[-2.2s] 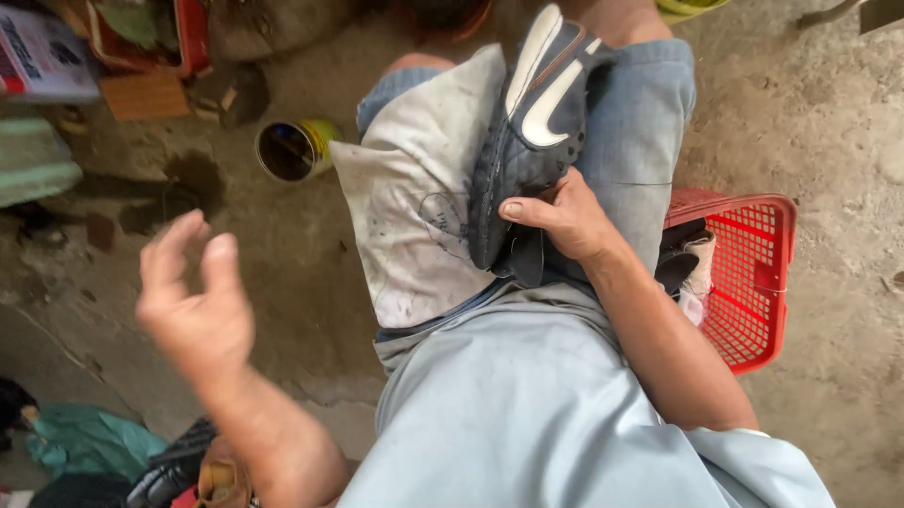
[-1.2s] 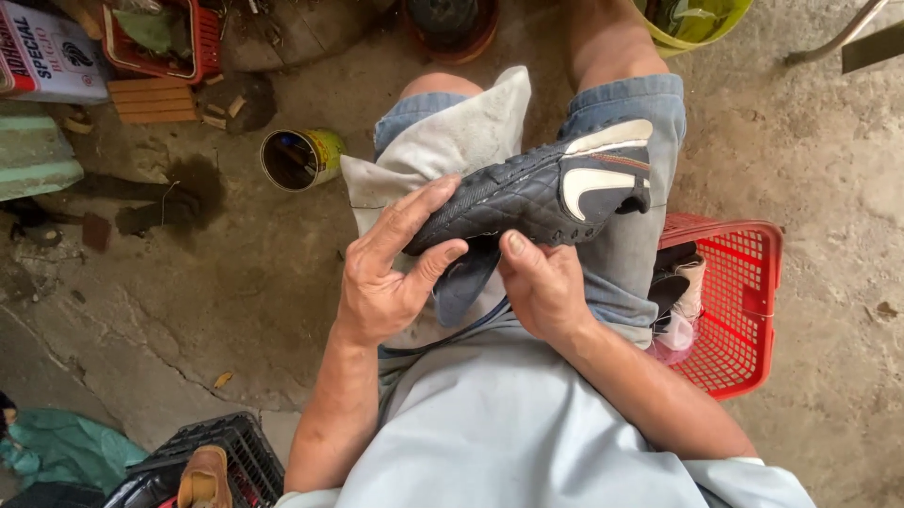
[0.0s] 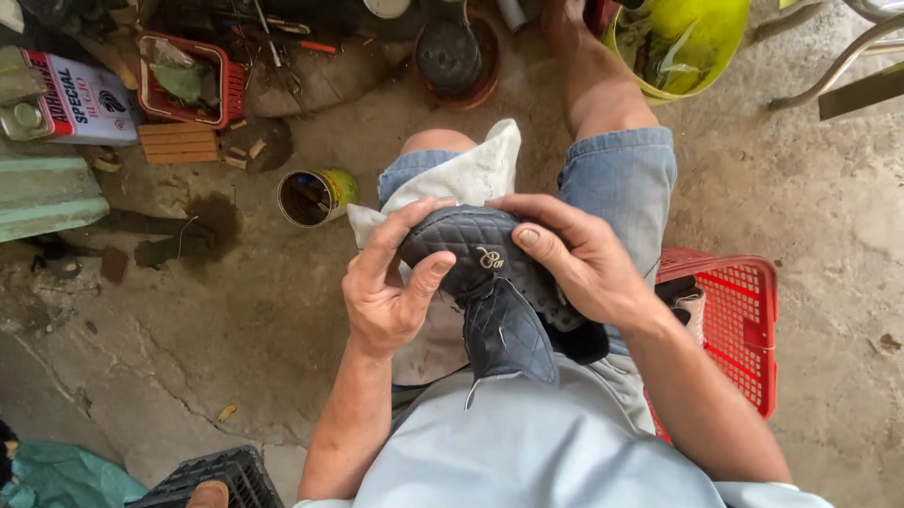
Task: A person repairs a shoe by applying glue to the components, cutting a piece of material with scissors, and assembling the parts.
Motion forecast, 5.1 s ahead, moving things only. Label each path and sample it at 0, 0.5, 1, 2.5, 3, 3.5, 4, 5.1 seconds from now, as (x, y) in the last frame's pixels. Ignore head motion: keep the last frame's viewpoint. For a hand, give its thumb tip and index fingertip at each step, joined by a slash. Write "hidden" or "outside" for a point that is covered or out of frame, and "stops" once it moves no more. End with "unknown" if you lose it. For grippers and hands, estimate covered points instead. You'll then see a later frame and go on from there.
black soccer shoe with white swoosh: (497, 268) (506, 287) (512, 281) (581, 261) (568, 276) (552, 264) (537, 283) (453, 255)
left hand: (454, 255)/(429, 200) (492, 279)/(470, 233) (499, 260)/(482, 221) (516, 256)/(510, 181) (522, 320)/(527, 250) (454, 319)/(487, 251) (493, 392)/(481, 268) (295, 277)/(402, 260)
right hand: (517, 222)/(491, 194) (498, 260)/(484, 223) (512, 240)/(503, 213) (620, 171)/(603, 148) (672, 173)/(648, 140) (649, 161)/(632, 149) (624, 177)/(600, 162) (577, 259)/(571, 184)

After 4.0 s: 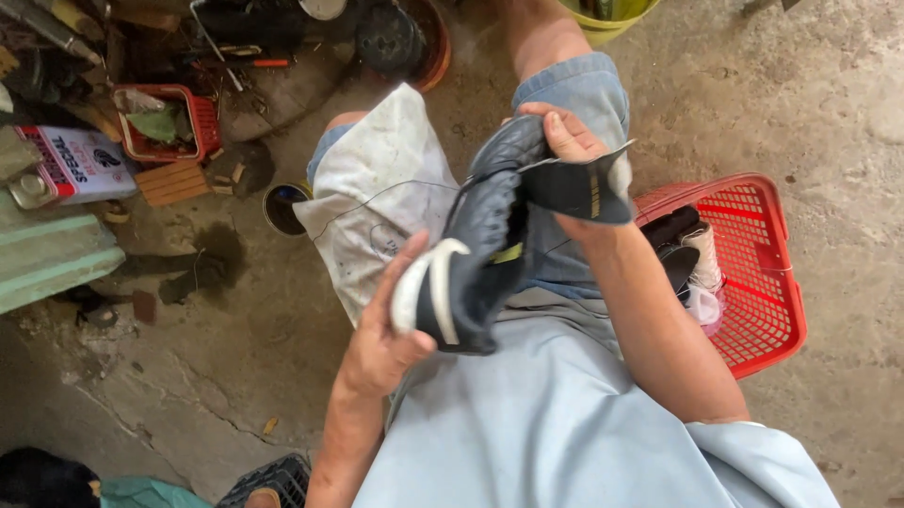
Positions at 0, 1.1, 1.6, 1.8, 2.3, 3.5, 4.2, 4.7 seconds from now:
black soccer shoe with white swoosh: (480, 237) (390, 225) (364, 221) (367, 219) (377, 215) (437, 263) (437, 248) (430, 245)
left hand: (437, 346)/(422, 233) (242, 272)/(348, 241) (220, 281)/(302, 223) (229, 277)/(313, 223) (239, 278)/(326, 232) (399, 278)/(368, 233) (437, 274)/(410, 229) (420, 265)/(410, 236)
right hand: (551, 115)/(528, 106) (511, 204)/(497, 133) (493, 191)/(479, 166) (496, 184)/(480, 166) (508, 172)/(491, 153) (405, 292)/(378, 216) (436, 267)/(421, 225) (432, 255)/(415, 228)

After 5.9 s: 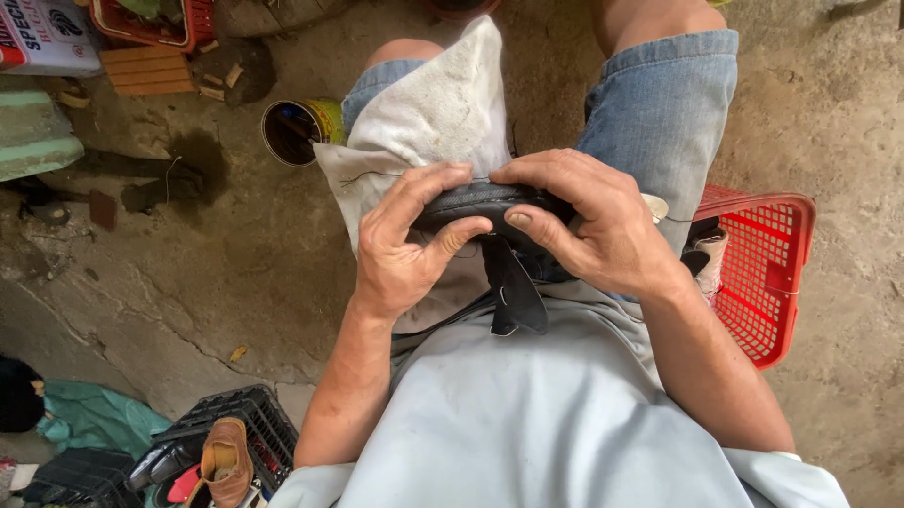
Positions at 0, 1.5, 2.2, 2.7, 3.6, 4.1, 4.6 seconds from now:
black soccer shoe with white swoosh: (506, 214) (505, 236) (514, 235) (500, 234) (504, 209) (499, 211) (505, 221)
small white glue bottle: hidden hidden hidden hidden hidden (190, 158) (313, 261)
left hand: (487, 225)/(464, 176) (470, 226)/(458, 193) (450, 233)/(440, 200) (334, 180)/(320, 146) outside (155, 136)/(152, 114) (343, 274)/(298, 238)
right hand: (511, 211)/(502, 176) (483, 212)/(472, 194) (478, 220)/(471, 194) (468, 238)/(458, 202) (483, 219)/(471, 168) (497, 208)/(474, 167) (505, 215)/(475, 177)

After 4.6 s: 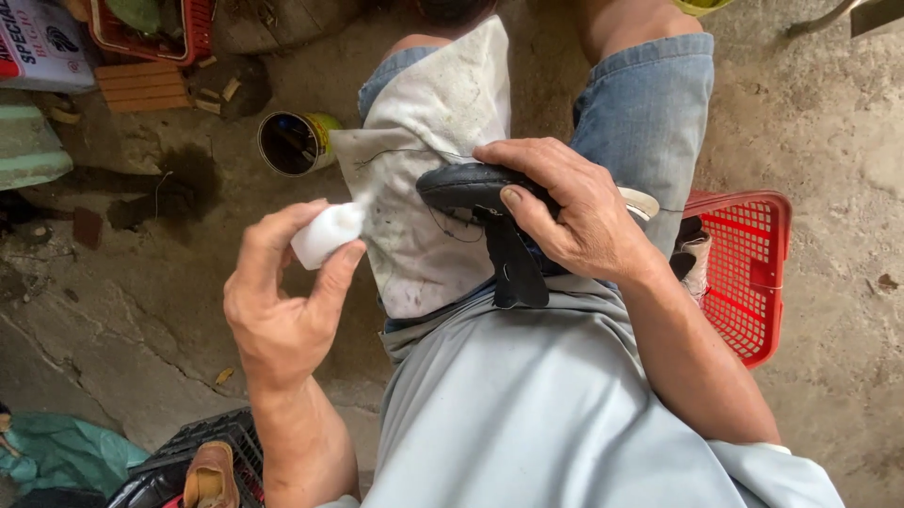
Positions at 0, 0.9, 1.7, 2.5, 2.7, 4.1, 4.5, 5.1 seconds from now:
small white glue bottle: (328, 234) (377, 259) (393, 255) (394, 258) (383, 257) (339, 248) (335, 245) (264, 209)
left hand: (356, 248)/(315, 212) (388, 263)/(364, 233) (407, 255)/(387, 227) (407, 256)/(389, 230) (397, 256)/(378, 231) (353, 247)/(328, 224) (351, 245)/(327, 222) (271, 224)/(249, 192)
right hand: (512, 188)/(483, 153) (507, 197)/(483, 160) (504, 202)/(485, 164) (504, 207)/(486, 164) (505, 205)/(484, 163) (509, 190)/(486, 150) (509, 189)/(487, 149) (513, 167)/(492, 130)

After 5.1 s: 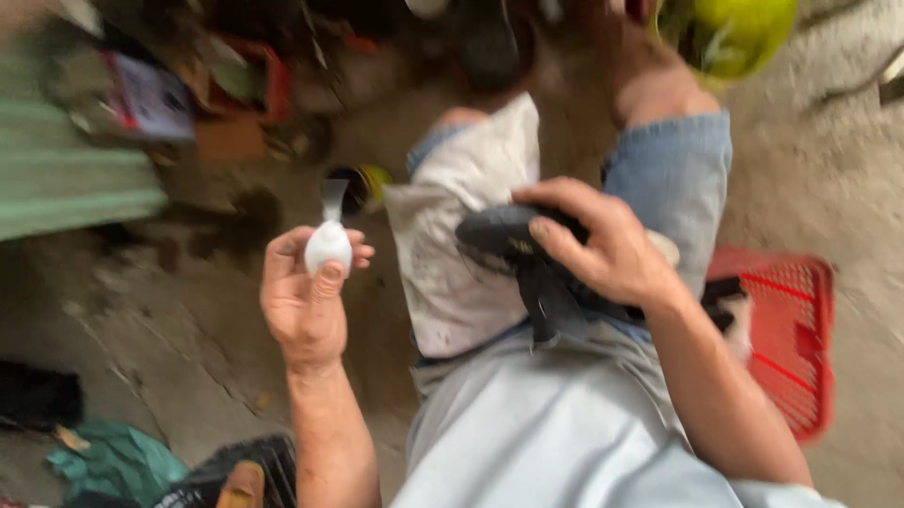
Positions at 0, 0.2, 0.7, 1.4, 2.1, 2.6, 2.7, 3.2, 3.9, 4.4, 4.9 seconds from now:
black soccer shoe with white swoosh: (544, 243) (545, 243) (541, 240) (544, 230) (601, 273) (634, 292) (627, 289) (574, 233) (556, 219) (575, 225) (581, 222)
small white glue bottle: (328, 248) (258, 181) outside hidden hidden hidden hidden hidden hidden hidden hidden
left hand: (332, 261)/(317, 234) (269, 188)/(245, 157) outside (482, 236)/(467, 192) (568, 292)/(565, 256) (603, 307)/(598, 273) (596, 294)/(591, 259) (528, 239)/(519, 207) (514, 234)/(510, 206) (534, 243)/(536, 214) (535, 232)/(537, 212)
right hand: (537, 222)/(520, 190) (533, 229)/(516, 195) (532, 232)/(516, 200) (536, 227)/(525, 196) (591, 280)/(582, 246) (615, 290)/(611, 263) (612, 279)/(608, 253) (548, 236)/(540, 187) (528, 228)/(529, 190) (554, 249)/(561, 200) (554, 238)/(563, 199)

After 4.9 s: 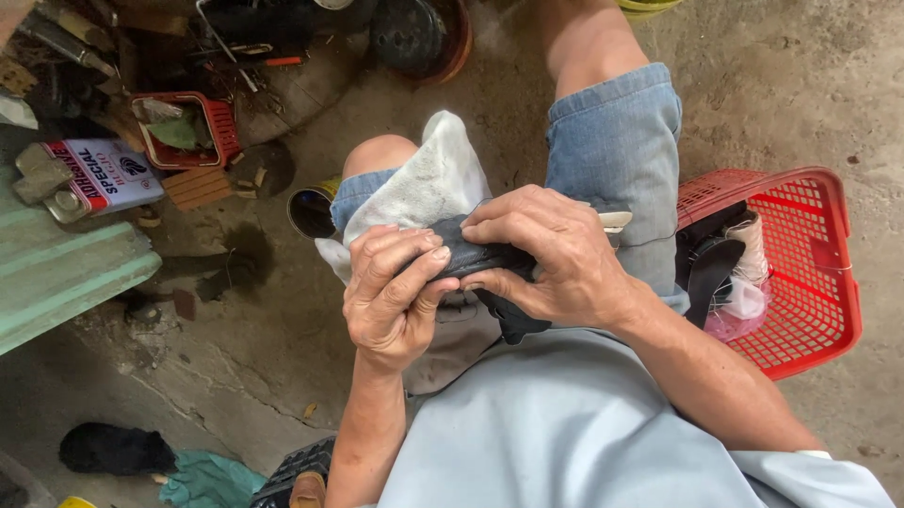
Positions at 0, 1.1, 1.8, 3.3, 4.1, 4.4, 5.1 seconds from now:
black soccer shoe with white swoosh: (494, 257) (496, 255) (498, 266) (512, 265) (516, 251) (524, 252) (492, 234)
left hand: (448, 280)/(445, 258) (450, 278)/(447, 257) (461, 280)/(453, 260) (470, 299)/(448, 273) (441, 308)/(406, 260) (441, 303)/(407, 256) (423, 282)/(391, 246)
right hand: (466, 284)/(472, 234) (468, 280)/(470, 234) (469, 277)/(472, 248) (584, 325)/(583, 302) (563, 300)/(537, 291) (535, 357)/(514, 350) (627, 306)/(621, 285)

